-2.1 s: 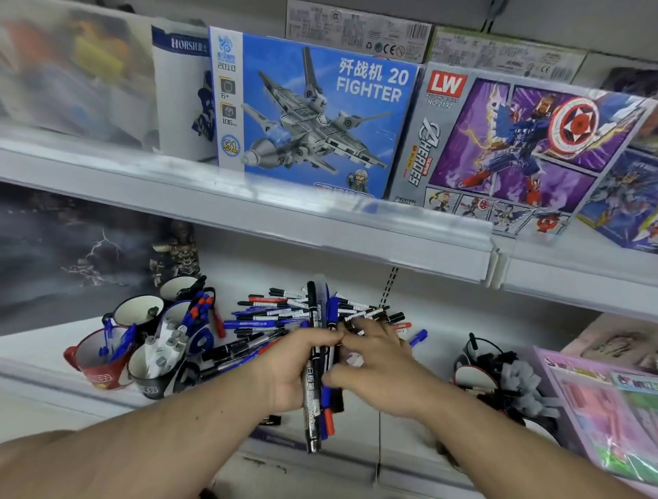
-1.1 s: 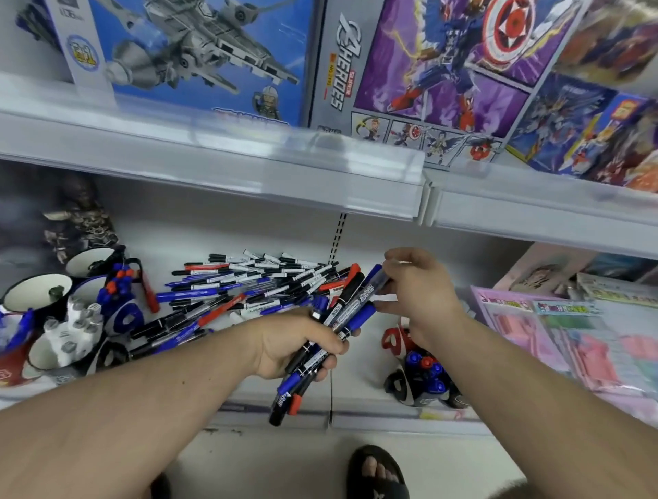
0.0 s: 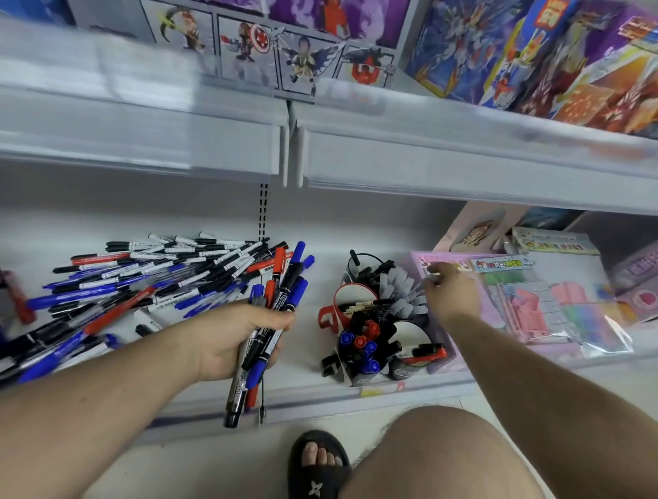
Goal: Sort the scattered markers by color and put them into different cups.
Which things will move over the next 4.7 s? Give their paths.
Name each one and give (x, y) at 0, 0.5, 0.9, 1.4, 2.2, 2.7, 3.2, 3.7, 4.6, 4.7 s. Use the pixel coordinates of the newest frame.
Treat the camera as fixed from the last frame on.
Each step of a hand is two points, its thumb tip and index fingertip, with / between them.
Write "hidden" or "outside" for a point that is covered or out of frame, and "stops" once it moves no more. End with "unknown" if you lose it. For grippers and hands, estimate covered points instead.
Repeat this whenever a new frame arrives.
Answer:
bunch of red, blue and black markers: (267, 329) (268, 327) (273, 328) (263, 333) (253, 337) (231, 343) (67, 373) outside outside outside
pen with translucent gray cap: (413, 293) (396, 296) hidden hidden hidden hidden hidden hidden hidden hidden
blue double-ended markers: (276, 331) (278, 327) (282, 332) (278, 332) (273, 328) (272, 318) (125, 332) (45, 256) outside outside
thick black marker with silver label: (240, 386) (244, 377) (242, 382) (226, 394) (216, 397) (198, 403) (29, 451) outside outside outside
left hand: (296, 324)/(302, 317) (298, 318)/(302, 311) (302, 335)/(301, 320) (287, 344)/(302, 327) (292, 342)/(296, 331) (271, 316)/(277, 332) (118, 332)/(123, 341) outside outside outside
right hand: (432, 279)/(430, 266) (409, 292)/(405, 296) (375, 260)/(368, 262) (320, 239)/(315, 232) (304, 261)/(301, 246) (308, 269)/(305, 256) (159, 269)/(148, 256) (99, 217)/(87, 205) outside outside

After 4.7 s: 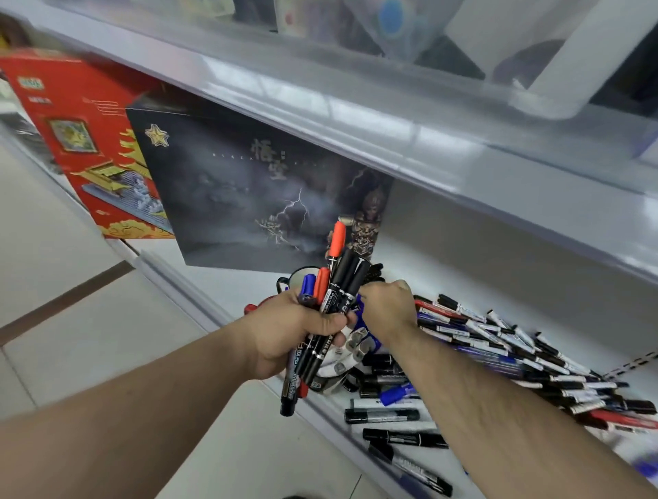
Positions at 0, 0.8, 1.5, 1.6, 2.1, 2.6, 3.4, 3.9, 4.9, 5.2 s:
bunch of red, blue and black markers: (319, 321) (389, 347) (342, 316) (331, 316) (320, 316) (347, 317) (399, 401) (412, 376) (270, 323) (276, 315)
pair of slim black markers: (334, 309) (414, 348) (466, 300) (433, 288) (360, 304) hidden hidden hidden hidden hidden
thick black marker with silver label: (292, 379) (352, 409) (317, 371) (305, 370) (294, 373) (330, 372) (357, 415) (416, 367) (357, 261) (321, 284)
pair of slim red and black markers: hidden hidden hidden hidden (342, 281) (367, 283) (470, 334) (460, 327) (280, 297) (287, 291)
left hand: (347, 329)/(358, 318) (431, 361)/(445, 353) (369, 317)/(387, 303) (356, 318)/(372, 304) (339, 315)/(349, 306) (373, 304)/(383, 299) (419, 412)/(444, 407) (464, 331)/(457, 370) (286, 304)/(294, 301) (295, 298)/(301, 295)
right hand: (380, 306)/(367, 311) (443, 301)/(442, 292) (532, 300)/(526, 287) (487, 283)/(479, 270) (369, 296)/(364, 297) (433, 268)/(416, 277) (414, 357)/(413, 365) (488, 342)/(479, 325) (383, 253)/(379, 241) (330, 276)/(324, 268)

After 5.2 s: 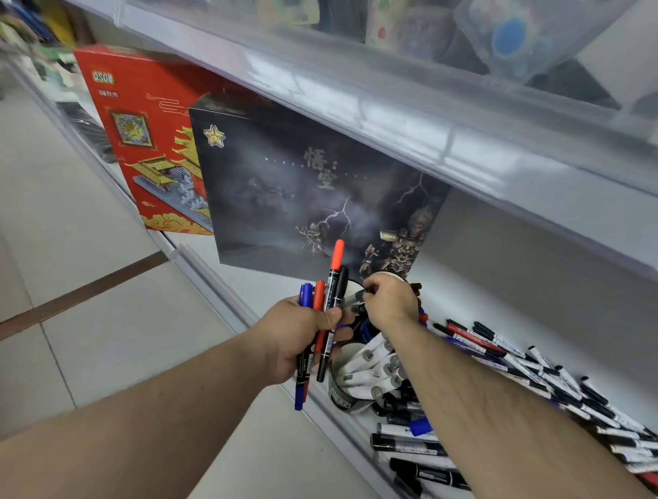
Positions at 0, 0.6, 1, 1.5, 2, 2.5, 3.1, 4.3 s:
bunch of red, blue and black markers: (319, 329) (360, 365) (347, 359) (340, 353) (353, 362) (415, 308) (385, 329) (406, 324)
pair of slim red and black markers: (331, 306) (385, 350) (445, 309) (409, 319) hidden hidden hidden hidden
left hand: (339, 314)/(345, 311) (392, 359)/(402, 356) (384, 334)/(389, 332) (372, 321)/(382, 325) (406, 365)/(404, 340) (386, 342)/(365, 273) (376, 354)/(359, 296) (363, 367)/(349, 332)
right hand: (368, 291)/(361, 282) (417, 289)/(405, 272) (501, 295)/(495, 286) (432, 307)/(427, 309) (403, 287)/(399, 302) (441, 293)/(433, 290) (391, 323)/(386, 331) (381, 294)/(385, 290)

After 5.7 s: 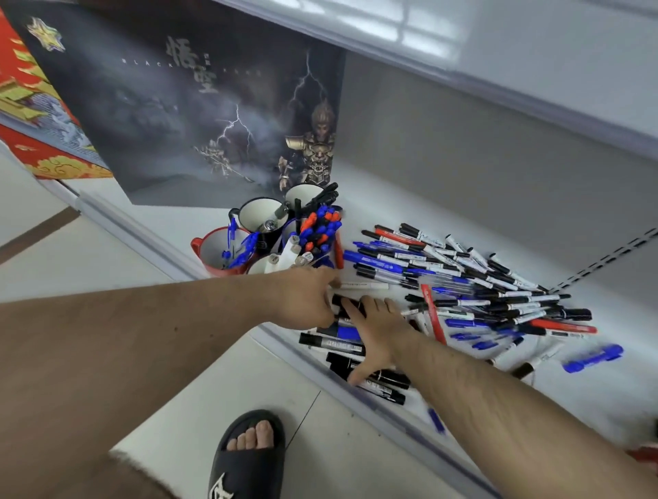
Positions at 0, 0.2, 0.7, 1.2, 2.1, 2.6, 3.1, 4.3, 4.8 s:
bunch of thick black and silver markers: (339, 343) (355, 348) (402, 335) (409, 316) (513, 353) (464, 354) (517, 411) outside outside
thick all-black double-ended marker: (370, 371) (388, 381) hidden hidden (518, 428) outside outside outside outside
white marker with gray tip: hidden hidden hidden hidden (533, 330) (543, 318) (572, 350) outside outside
white marker with black cap: (370, 385) (386, 391) hidden hidden (521, 347) (491, 342) (519, 392) outside outside
thick blue marker: (350, 333) (367, 335) (387, 335) (410, 336) (450, 384) (498, 442) hidden hidden hidden
red pen: (433, 314) (474, 322) stops
thin blue ballpoint pen: (428, 409) (468, 423) stops
left hand: (329, 315)/(341, 282) (341, 320)/(353, 286) (377, 335)/(385, 304) (392, 334)/(396, 310) (517, 389)/(498, 387) (465, 376)/(477, 367) (513, 432)/(516, 415) outside outside
right hand: (350, 385)/(344, 299) (364, 388)/(362, 303) (413, 371)/(403, 311) (424, 333)/(422, 311) (530, 292)/(489, 302) (625, 358)/(567, 362) (529, 400)/(543, 410) outside outside

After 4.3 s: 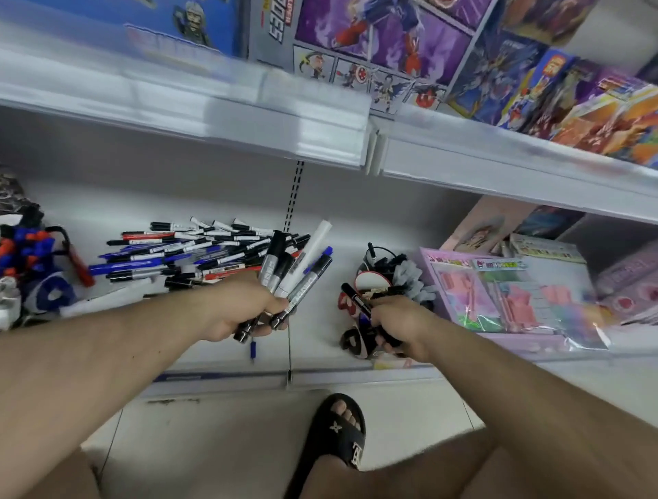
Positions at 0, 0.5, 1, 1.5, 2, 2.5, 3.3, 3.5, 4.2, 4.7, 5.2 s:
bunch of thick black and silver markers: (278, 288) (297, 293) (291, 291) (288, 290) (266, 300) (261, 293) (314, 278) (297, 277) (222, 274) outside outside
thick all-black double-ended marker: (368, 311) (419, 308) (401, 324) hidden hidden hidden hidden hidden hidden hidden hidden
white marker with gray tip: (304, 259) (324, 267) (317, 264) (315, 255) (296, 282) (303, 272) (430, 252) (393, 254) (311, 252) (74, 264) outside
white marker with black cap: (267, 273) (288, 278) (279, 276) (274, 275) (254, 288) (247, 282) (303, 266) (286, 266) (206, 268) outside outside
left hand: (284, 305)/(293, 302) (302, 312)/(310, 309) (297, 310)/(305, 308) (293, 310)/(305, 302) (272, 331)/(282, 320) (263, 329)/(271, 313) (319, 299)/(324, 288) (302, 298)/(305, 288) (226, 303)/(230, 289) outside outside
right hand: (378, 324)/(363, 321) (431, 294)/(426, 292) (410, 315)/(403, 322) (376, 260)/(372, 249) (326, 242)/(325, 250) (351, 231)/(344, 225) (464, 242)/(467, 237) (435, 244)/(437, 239) (356, 247)/(354, 238) (151, 246)/(142, 238) outside

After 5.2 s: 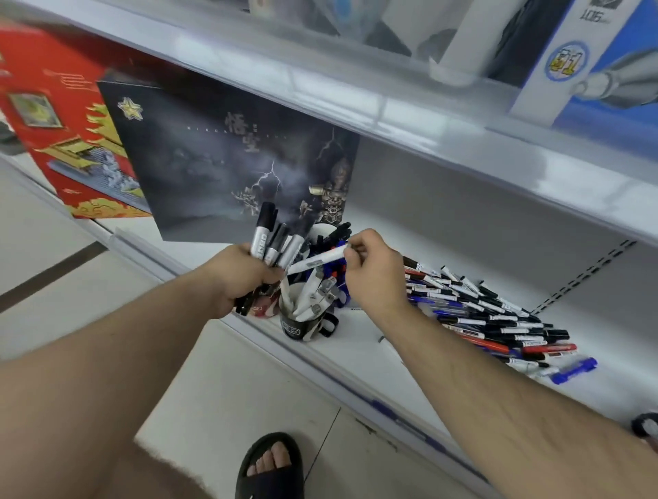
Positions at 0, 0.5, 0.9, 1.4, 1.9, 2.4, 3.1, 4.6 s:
bunch of thick black and silver markers: (270, 257) (263, 249) (283, 257) (300, 280) (331, 231) (287, 241) hidden (318, 251)
white marker with gray tip: (321, 259) (306, 286) (310, 290) hidden hidden hidden hidden hidden
white marker with black cap: (259, 244) (249, 238) (266, 248) (289, 263) (247, 226) (239, 227) (274, 243) hidden
left hand: (280, 277)/(281, 267) (272, 275)/(274, 262) (278, 289)/(285, 278) (306, 295)/(311, 287) (270, 246)/(274, 238) (245, 255)/(254, 243) (267, 273)/(278, 254) (410, 316)/(409, 277)
right hand: (350, 249)/(348, 246) (317, 264)/(315, 262) (334, 260)/(316, 250) (326, 258)/(319, 238) (351, 215)/(351, 202) (299, 230)/(296, 222) (270, 208)/(279, 230) (470, 304)/(464, 311)

